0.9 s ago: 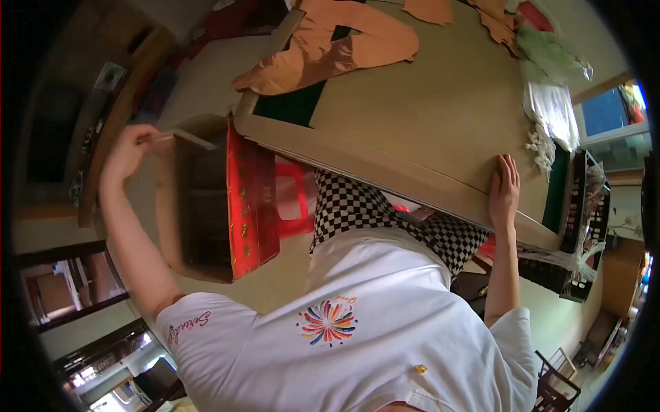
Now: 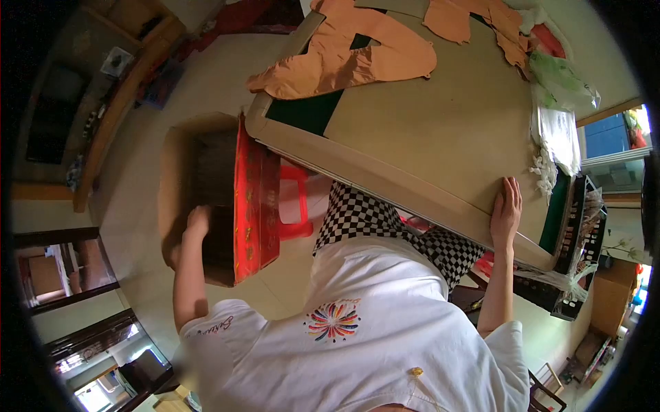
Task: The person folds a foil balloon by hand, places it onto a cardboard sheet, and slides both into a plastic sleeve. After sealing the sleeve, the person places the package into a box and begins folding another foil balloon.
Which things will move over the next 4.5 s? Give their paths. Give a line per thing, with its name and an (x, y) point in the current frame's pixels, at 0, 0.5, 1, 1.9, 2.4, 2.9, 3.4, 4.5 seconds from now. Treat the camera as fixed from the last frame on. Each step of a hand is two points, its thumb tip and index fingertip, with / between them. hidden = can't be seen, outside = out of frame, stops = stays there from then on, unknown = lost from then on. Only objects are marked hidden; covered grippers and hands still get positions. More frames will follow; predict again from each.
rose gold number 4 foil balloon: (345, 57) (345, 57) (345, 57) (345, 53) (347, 43) (354, 53) (260, 41) (474, 118)
left hand: (206, 217)/(206, 218) (234, 211)/(229, 188) (377, 91)/(384, 81) (412, 60)/(407, 56) (389, 38)/(388, 37) (395, 33)/(395, 38) (187, 2)/(192, 4) (461, 179)/(472, 181)
right hand: (502, 195)/(507, 179) (502, 197)/(507, 180) (472, 138)/(470, 118) (391, 15)/(385, 8) (427, 15)/(421, 8) (413, 55)/(407, 40) (407, 58)/(404, 46) (534, 109)/(538, 102)

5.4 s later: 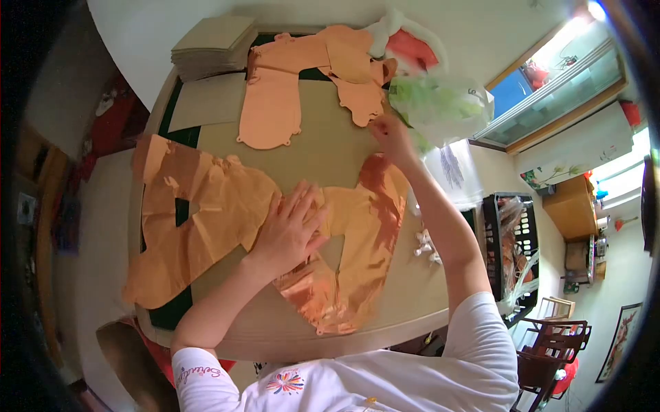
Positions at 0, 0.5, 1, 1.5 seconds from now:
rose gold number 4 foil balloon: (356, 242) (349, 235) (345, 246) (292, 227)
rose gold shaped foil balloon: (358, 74) (370, 64) (402, 82) (358, 228)
left hand: (321, 240)/(327, 206) (317, 282)/(321, 253) (309, 276)/(315, 253) (303, 269)/(308, 240)
right hand: (369, 129)/(372, 126) (394, 55)/(396, 57) (401, 116)/(398, 118) (342, 314)/(335, 307)

